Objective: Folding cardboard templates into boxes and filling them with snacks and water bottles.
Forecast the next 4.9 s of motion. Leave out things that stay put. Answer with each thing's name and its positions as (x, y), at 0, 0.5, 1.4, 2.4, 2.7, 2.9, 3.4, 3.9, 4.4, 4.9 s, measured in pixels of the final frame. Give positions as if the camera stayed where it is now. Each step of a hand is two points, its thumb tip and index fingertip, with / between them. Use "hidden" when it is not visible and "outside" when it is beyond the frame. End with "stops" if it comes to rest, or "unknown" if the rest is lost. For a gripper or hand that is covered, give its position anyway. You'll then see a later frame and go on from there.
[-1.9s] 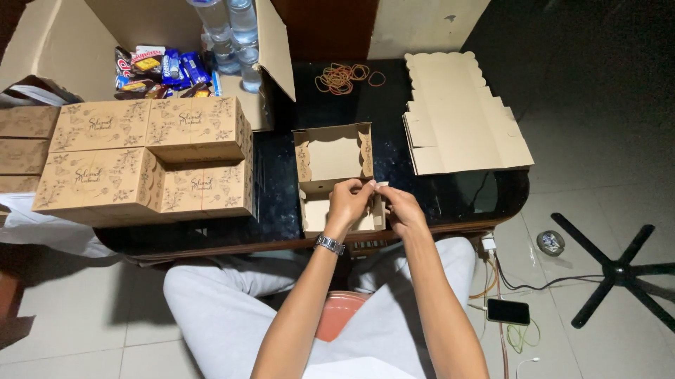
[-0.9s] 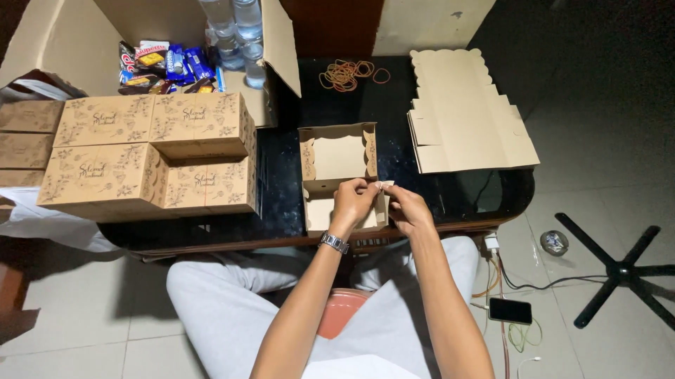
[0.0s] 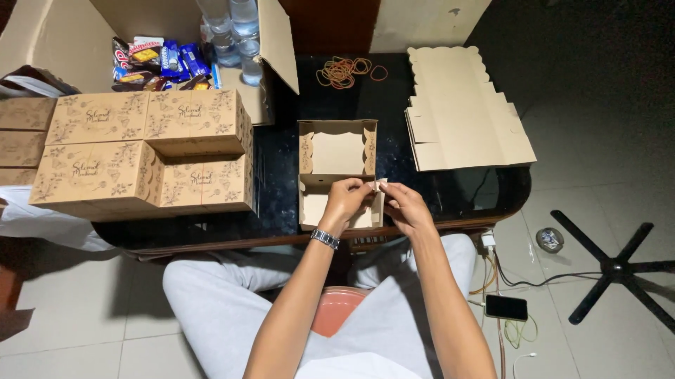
small kraft box with scalloped lid: (339, 177) (338, 176) (336, 183) (336, 187) (336, 182) (329, 188) (332, 192) (333, 201) (339, 203) (341, 200)
left hand: (377, 187)/(373, 189) (368, 186)/(371, 184) (304, 147)/(294, 129) (289, 158)/(297, 134) (287, 150)/(283, 133) (297, 157)/(294, 142) (300, 163)/(305, 154) (301, 155)/(305, 153) (306, 156)/(309, 157) (316, 163)/(319, 161)
right hand: (378, 185)/(379, 184) (371, 184)/(375, 183) (351, 161)/(377, 141) (385, 162)/(388, 129) (384, 144)/(398, 130) (323, 150)/(337, 153) (318, 141)/(314, 142) (316, 156)/(313, 153) (323, 164)/(324, 161) (327, 167)/(325, 163)

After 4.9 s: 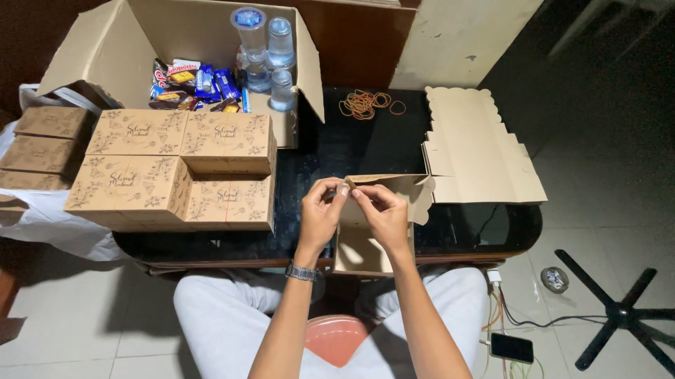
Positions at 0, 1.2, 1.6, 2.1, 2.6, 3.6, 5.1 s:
small kraft box with scalloped lid: (366, 225) (376, 227) (380, 223) (386, 219) (377, 214) (361, 209) (360, 209)
left hand: (345, 188)/(347, 186) (348, 191)/(347, 186) (344, 188)/(350, 182) (360, 191)/(355, 177) (336, 174)/(339, 170) (420, 184)/(414, 175) (419, 188)/(416, 181)
right hand: (354, 192)/(353, 188) (347, 193)/(347, 185) (357, 188)/(356, 187) (357, 186)/(355, 182) (436, 192)/(441, 185) (421, 184)/(423, 177) (413, 185)/(410, 183)

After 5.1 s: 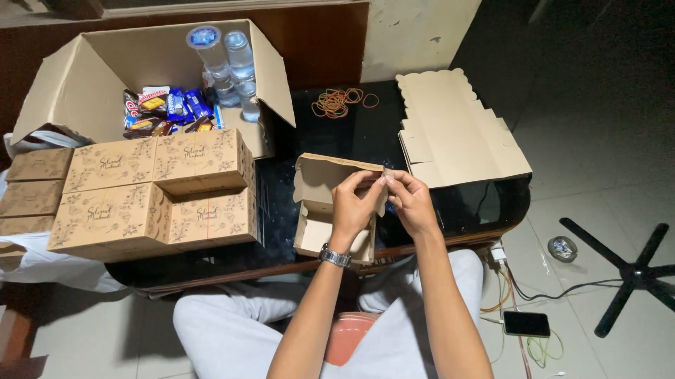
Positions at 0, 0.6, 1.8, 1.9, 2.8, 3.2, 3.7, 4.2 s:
left hand: (386, 179)/(383, 173) (381, 180)/(381, 176) (338, 210)/(344, 199) (338, 208)/(344, 200) (303, 209)/(305, 208) (300, 193)/(302, 194) (287, 165)/(279, 152) (222, 68)/(198, 35)
right hand: (384, 176)/(381, 175) (387, 178)/(387, 173) (362, 184)/(364, 174) (350, 201)/(349, 196) (361, 202)/(359, 203) (360, 185)/(357, 188) (369, 168)/(368, 160) (383, 172)/(382, 168)

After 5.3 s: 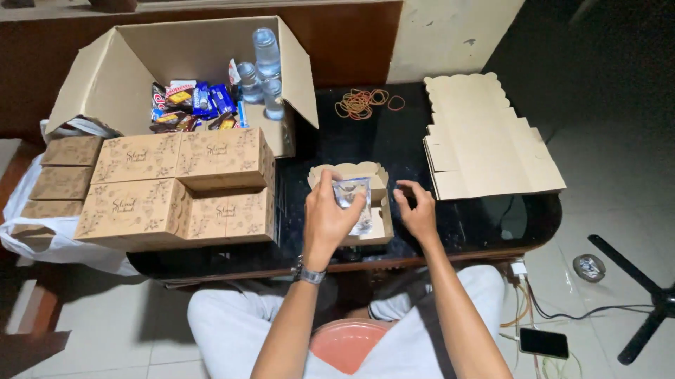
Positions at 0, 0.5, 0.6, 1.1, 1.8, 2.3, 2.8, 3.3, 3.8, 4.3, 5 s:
clear sealed water cup: (353, 204) (375, 210) (376, 211) (374, 218) stops
Superco biscuit packet: (181, 91) (181, 91) (181, 91) (181, 91) (181, 91) (174, 74) (221, 51) (354, 203) (352, 218) (340, 218) (334, 217)
left hand: (362, 195)/(341, 179) (383, 211)/(360, 191) (385, 210)/(360, 192) (315, 167)/(305, 158) (178, 87)/(161, 87) (184, 73)/(176, 84) (237, 63)/(218, 45) (360, 219)/(341, 188) (346, 215)/(342, 209) (350, 209)/(349, 210) (345, 213)/(342, 210)
right hand: (395, 189)/(397, 183) (385, 196)/(386, 190) (386, 195)/(385, 193) (394, 191)/(386, 193) (396, 187)/(393, 196) (394, 187)/(394, 189) (396, 192)/(394, 190) stops

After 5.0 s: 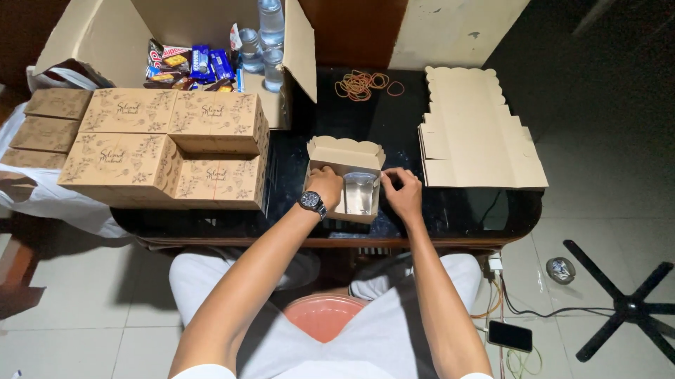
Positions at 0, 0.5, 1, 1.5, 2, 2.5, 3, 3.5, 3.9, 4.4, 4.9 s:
blue cookie packet: (221, 64) (221, 64) (221, 64) (221, 64) (221, 64) (221, 64) (217, 55) (201, 16) (255, 34) (345, 178) (341, 185)
left hand: (331, 189)/(329, 185) (344, 197)/(337, 188) (345, 193)/(336, 187) (283, 100)/(288, 103) (216, 85)/(213, 84) (221, 100)/(211, 91) (229, 70)/(228, 68) (196, 32)/(192, 11) (261, 46)/(256, 54) (347, 183)/(339, 168) (344, 190)/(336, 183)

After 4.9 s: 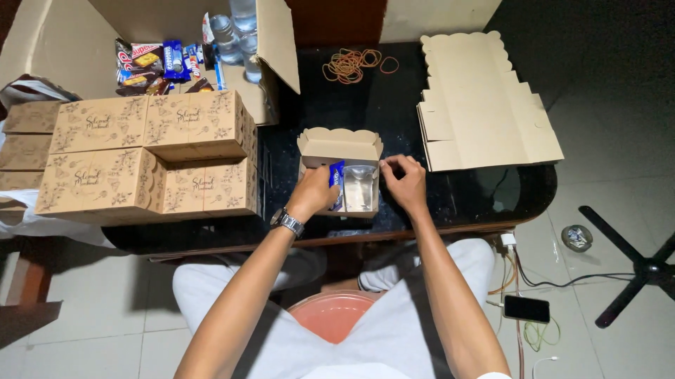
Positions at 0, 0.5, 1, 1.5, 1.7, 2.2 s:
left hand: (340, 190)/(331, 182) (335, 184)/(327, 163) (335, 189)/(332, 184) (334, 192)/(336, 189) (334, 194)/(337, 195) (239, 93)/(244, 105)

